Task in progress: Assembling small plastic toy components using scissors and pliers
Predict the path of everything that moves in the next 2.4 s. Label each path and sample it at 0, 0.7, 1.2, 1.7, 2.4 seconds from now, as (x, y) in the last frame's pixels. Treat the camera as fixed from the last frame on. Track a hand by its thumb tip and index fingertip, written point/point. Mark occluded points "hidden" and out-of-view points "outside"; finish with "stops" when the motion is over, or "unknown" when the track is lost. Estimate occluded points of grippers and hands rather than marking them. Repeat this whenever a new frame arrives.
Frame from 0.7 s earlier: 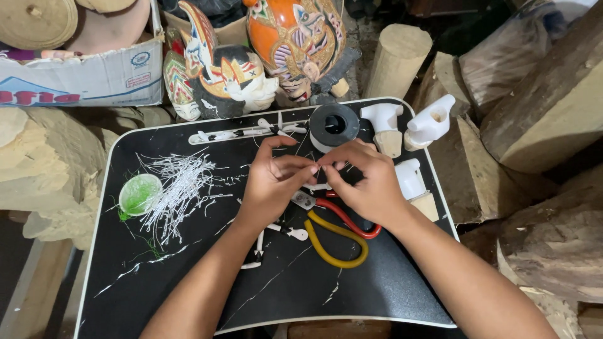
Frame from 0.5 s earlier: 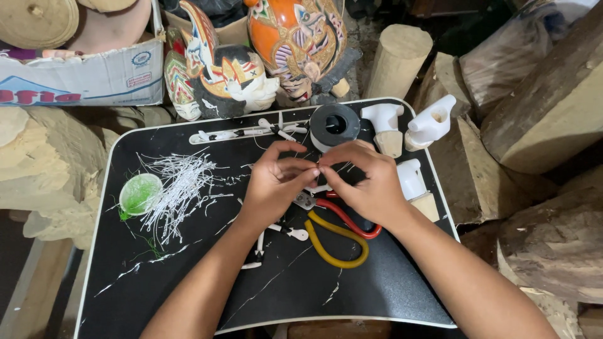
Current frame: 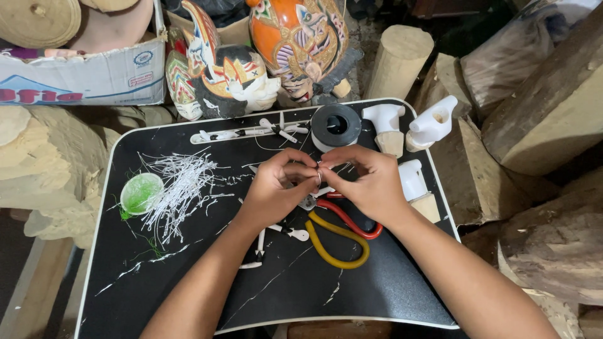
left hand: (319, 182)/(316, 165) (317, 177)/(313, 154) (312, 172)/(306, 152) (315, 180)/(308, 153) (313, 179)/(311, 175)
right hand: (320, 170)/(324, 157) (319, 168)/(318, 161) (313, 184)/(315, 177) (319, 193)/(317, 163) (321, 177)/(310, 177)

